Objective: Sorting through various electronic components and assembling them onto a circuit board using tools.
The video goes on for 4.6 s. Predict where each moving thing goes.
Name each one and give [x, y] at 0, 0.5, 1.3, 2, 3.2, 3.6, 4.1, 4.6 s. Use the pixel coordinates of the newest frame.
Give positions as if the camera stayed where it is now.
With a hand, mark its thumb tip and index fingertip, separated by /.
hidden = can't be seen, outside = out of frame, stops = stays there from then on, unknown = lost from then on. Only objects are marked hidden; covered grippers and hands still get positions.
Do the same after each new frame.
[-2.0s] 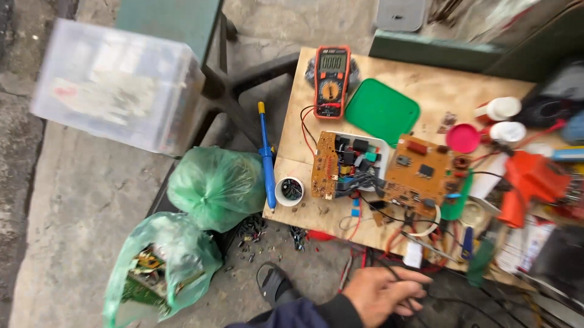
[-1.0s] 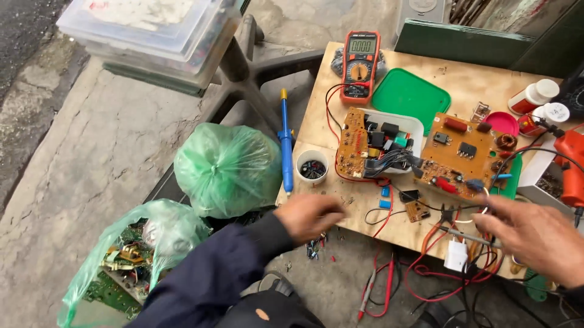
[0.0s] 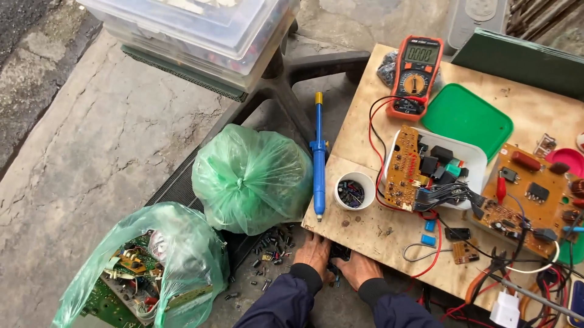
handful of small capacitors: [338, 255] [338, 256] [347, 197] [354, 193] hidden hidden hidden hidden
left hand: [333, 281]/[330, 232] [338, 263]/[337, 246] [353, 200]/[354, 184] [342, 178]/[356, 171] [281, 292]/[271, 281] [249, 305]/[227, 311] [250, 292]/[239, 289] [363, 286]/[369, 256]
right hand: [332, 260]/[353, 234] [338, 257]/[341, 248] [353, 205]/[355, 194] [369, 188]/[364, 181] [307, 270]/[306, 257] [344, 247]/[363, 245] [317, 261]/[324, 246] [392, 268]/[403, 262]

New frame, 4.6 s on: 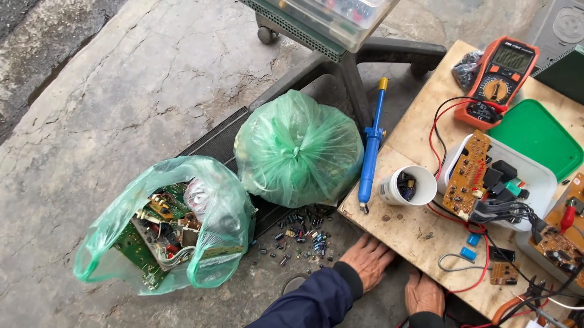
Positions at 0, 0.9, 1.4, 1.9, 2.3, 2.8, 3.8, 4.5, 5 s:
handful of small capacitors: [304, 232] [301, 220] [291, 239] [295, 235] [295, 232] [295, 226] [415, 172] [420, 185] hidden
left hand: [384, 278]/[397, 250] [315, 253]/[321, 228] [275, 286]/[239, 270] [297, 253]/[275, 227] [296, 249]/[278, 223] [296, 231]/[293, 214] [420, 178]/[421, 159] [406, 176]/[430, 169] [327, 242]/[334, 230]
right hand: [410, 268]/[421, 265] [337, 272]/[337, 246] [309, 262]/[319, 243] [318, 219]/[338, 207] [309, 223]/[325, 208] [295, 225]/[299, 216] [427, 177]/[432, 164] [435, 182]/[423, 173] [364, 219]/[368, 208]

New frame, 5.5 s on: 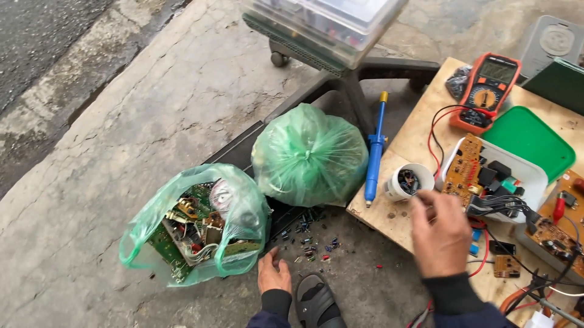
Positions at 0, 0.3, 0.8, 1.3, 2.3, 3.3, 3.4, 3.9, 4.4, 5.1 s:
handful of small capacitors: [308, 237] [308, 237] [294, 232] [297, 232] [297, 228] [360, 204] [396, 185] [421, 179] hidden hidden
left hand: [281, 263]/[276, 250] [278, 264]/[266, 252] [287, 258]/[270, 246] [301, 250]/[283, 232] [305, 250]/[294, 224] [356, 214]/[358, 191] [386, 193]/[390, 174] [403, 179]/[418, 163] [352, 205]/[364, 200] [348, 287]/[344, 280]
right hand: [412, 203]/[417, 198] [361, 236]/[361, 227] [307, 231]/[313, 207] [314, 237]/[313, 216] [306, 233]/[305, 220] [357, 206]/[355, 191] [390, 186]/[386, 174] [419, 180]/[415, 174] [396, 249]/[389, 251] [364, 248]/[373, 229]

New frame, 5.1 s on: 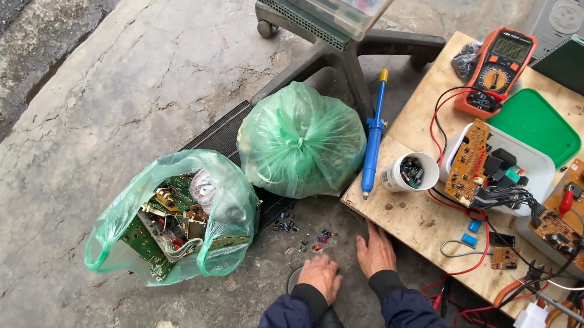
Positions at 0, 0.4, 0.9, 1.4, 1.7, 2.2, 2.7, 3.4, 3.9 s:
handful of small capacitors: [304, 234] [304, 234] [304, 234] [304, 234] [304, 234] [300, 225] [287, 225] [292, 228] [289, 222]
left hand: [341, 277]/[337, 268] [298, 258]/[296, 246] [307, 259]/[285, 238] [331, 261]/[324, 233] [297, 257]/[285, 234] [319, 250]/[287, 211] [283, 243]/[268, 225] [292, 238]/[282, 226] [280, 274]/[276, 263]
right hand: [359, 237]/[368, 217] [345, 236]/[352, 210] [316, 242]/[314, 220] [316, 225]/[316, 205] [325, 217]/[327, 197] [324, 217]/[328, 196] [311, 222]/[319, 202] [308, 237]/[308, 224] [330, 243]/[322, 247]

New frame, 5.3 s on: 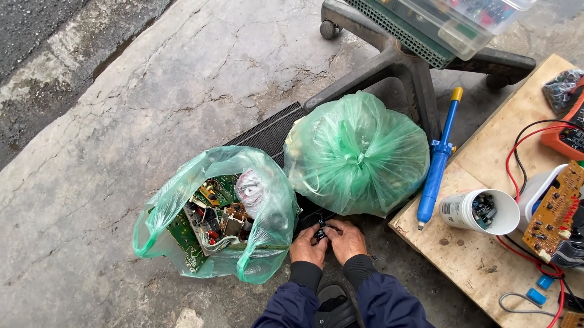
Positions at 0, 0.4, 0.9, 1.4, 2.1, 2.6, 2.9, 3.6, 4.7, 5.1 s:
handful of small capacitors: [321, 232] [320, 232] [344, 240] [486, 202] hidden hidden hidden hidden hidden hidden
left hand: [326, 239]/[319, 225] [322, 243]/[317, 229] [344, 250]/[341, 228] [476, 207]/[485, 185] [556, 223]/[529, 211] outside outside outside unknown
right hand: [327, 228]/[326, 223] [325, 234]/[324, 230] [354, 246]/[352, 234] [496, 209]/[502, 196] outside outside outside outside unknown

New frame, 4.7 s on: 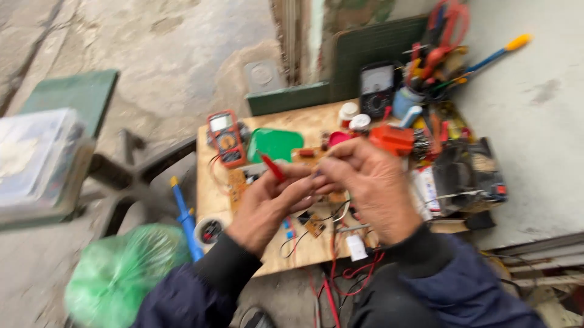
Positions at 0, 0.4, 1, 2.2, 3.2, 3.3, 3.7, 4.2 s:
test lead with red alligator clip: [272, 167] [252, 171] [289, 158] [269, 251] [275, 250] [278, 245] [300, 241] [292, 239]
left hand: [309, 181]/[311, 174] [297, 191]/[299, 187] [331, 186]/[338, 190] [298, 256]/[297, 256] [303, 255]/[303, 254] [307, 252]/[306, 252] [336, 257]/[335, 250] [326, 255]/[324, 248]
right hand: [321, 165]/[325, 160] [307, 169]/[311, 173] [347, 172]/[349, 176] [329, 253]/[327, 237] [413, 245]/[415, 230] [424, 249]/[426, 234] [445, 248]/[436, 246] [409, 243]/[410, 240]

